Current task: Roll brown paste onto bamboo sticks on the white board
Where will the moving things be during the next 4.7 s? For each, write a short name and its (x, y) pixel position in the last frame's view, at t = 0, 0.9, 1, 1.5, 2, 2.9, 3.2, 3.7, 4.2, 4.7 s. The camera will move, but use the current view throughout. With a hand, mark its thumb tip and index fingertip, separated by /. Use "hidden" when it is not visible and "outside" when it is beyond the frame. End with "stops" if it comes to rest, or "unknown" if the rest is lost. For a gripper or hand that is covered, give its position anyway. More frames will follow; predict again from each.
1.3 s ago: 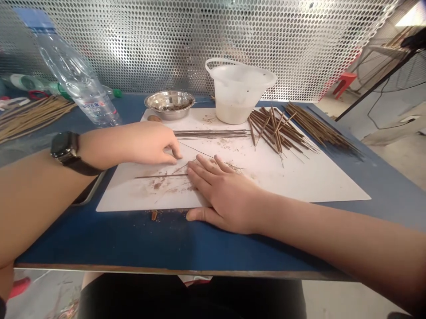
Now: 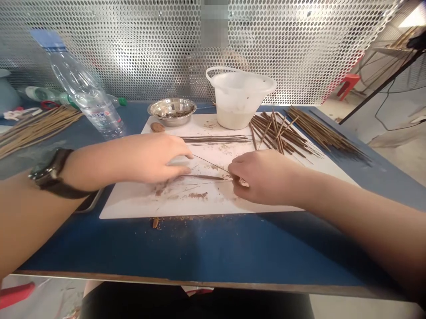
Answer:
bamboo stick coated in brown paste: (202, 176) (196, 176) (196, 175) (198, 176) (198, 178) (196, 176) (192, 185) (199, 178) stops
left hand: (190, 176)/(195, 167) (207, 223)/(200, 166) (205, 236)/(204, 171) (208, 244)/(206, 175) (212, 240)/(204, 176) (212, 239)/(208, 172) (204, 249)/(205, 182) (210, 240)/(208, 178) (213, 239)/(207, 174) (213, 250)/(208, 177)
right hand: (238, 181)/(241, 186) (222, 166)/(240, 171) (222, 166)/(240, 171) (222, 166)/(240, 170) (222, 166)/(239, 170) stops

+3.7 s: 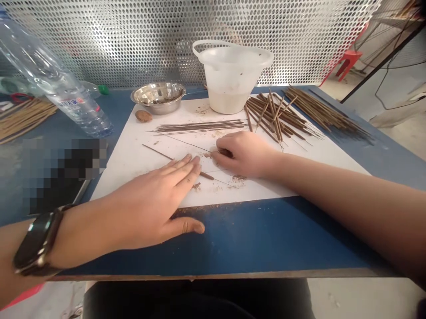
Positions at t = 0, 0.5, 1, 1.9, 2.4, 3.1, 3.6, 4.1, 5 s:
bamboo stick coated in brown paste: (190, 168) (189, 167) (189, 169) (185, 167) (184, 168) (195, 160) (198, 158) (194, 166) (199, 165)
left hand: (203, 233)/(201, 169) (207, 231)/(200, 164) (207, 243)/(201, 167) (191, 194)/(182, 146) (190, 199)/(184, 151) (206, 220)/(201, 154) (212, 209)/(207, 150) (203, 234)/(203, 165) (218, 227)/(209, 166)
right hand: (214, 154)/(228, 160) (213, 153)/(228, 159) (214, 153)/(230, 158) (174, 218)/(178, 172) (177, 232)/(175, 179) (215, 151)/(211, 149) (220, 145)/(217, 148) (213, 139)/(227, 145) (211, 141)/(222, 147)

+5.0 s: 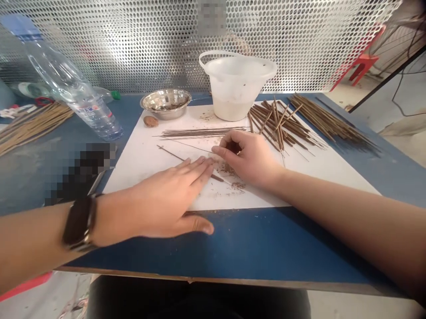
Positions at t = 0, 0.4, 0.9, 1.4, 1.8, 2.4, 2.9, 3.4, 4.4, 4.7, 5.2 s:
bamboo stick coated in brown paste: (202, 170) (202, 169) (196, 176) (193, 183) (198, 177) (200, 173) (196, 178) (195, 182) (196, 182) (198, 180) (199, 178)
left hand: (216, 231)/(212, 171) (222, 226)/(214, 170) (215, 253)/(208, 181) (203, 285)/(208, 196) (208, 269)/(215, 183) (207, 233)/(212, 167) (189, 231)/(199, 173) (179, 253)/(196, 178) (187, 254)/(203, 178) (191, 249)/(205, 176) (186, 227)/(201, 164)
right hand: (214, 148)/(224, 154) (213, 148)/(223, 155) (214, 145)/(223, 152) (220, 141)/(219, 148) (220, 145)/(214, 146) (218, 146)/(211, 148) (217, 149)/(210, 150) stops

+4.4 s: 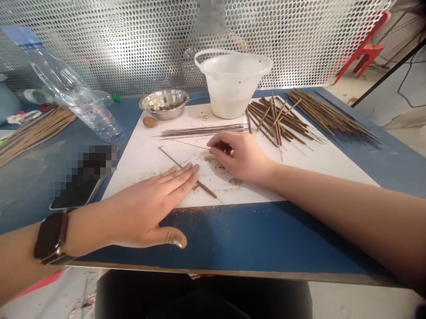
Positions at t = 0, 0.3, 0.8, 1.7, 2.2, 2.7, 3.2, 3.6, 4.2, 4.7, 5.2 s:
bamboo stick coated in brown paste: (194, 179) (197, 177) (197, 175) (193, 178) (203, 172) (201, 175) (199, 179) (201, 176) (201, 175) (204, 175) (205, 173)
left hand: (187, 248)/(201, 175) (191, 243)/(204, 174) (185, 223)/(199, 161) (169, 207)/(182, 158) (184, 211)/(195, 159) (182, 211)/(194, 162) (171, 233)/(189, 173) (180, 227)/(193, 170) (180, 223)/(196, 169) (197, 234)/(205, 174) (199, 228)/(208, 165)

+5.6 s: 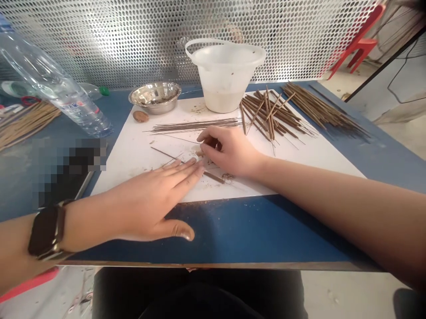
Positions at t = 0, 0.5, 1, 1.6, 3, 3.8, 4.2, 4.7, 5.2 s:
bamboo stick coated in brown paste: (198, 170) (196, 173) (196, 174) (197, 168) (195, 176) (192, 179) (200, 167) (191, 164) (193, 164)
left hand: (195, 239)/(205, 169) (185, 243)/(198, 173) (182, 255)/(199, 177) (187, 222)/(193, 160) (184, 215)/(189, 173) (175, 254)/(189, 182) (204, 228)/(203, 169) (165, 140)/(169, 136) (160, 151)/(161, 153)
right hand: (206, 147)/(199, 146) (204, 147)/(198, 146) (205, 148)/(198, 147) (204, 147)/(198, 147) (203, 148)/(197, 148) (204, 149)/(197, 148) (204, 149)/(199, 149) (199, 171)/(215, 168) (220, 161)/(221, 169)

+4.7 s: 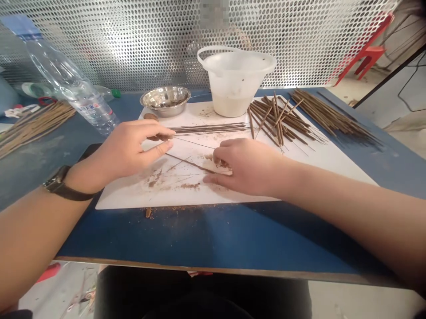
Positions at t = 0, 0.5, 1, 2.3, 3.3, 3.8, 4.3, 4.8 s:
left hand: (176, 142)/(178, 139) (170, 153)/(170, 154) (170, 158)/(153, 168) (169, 156)/(161, 154) (163, 141)/(156, 142) (165, 142)/(156, 144) stops
right hand: (207, 174)/(223, 172) (228, 165)/(229, 172) (183, 227)/(183, 177) (189, 220)/(188, 167) (129, 194)/(164, 154) (130, 201)/(164, 157) (130, 203)/(162, 159) (121, 213)/(158, 165)

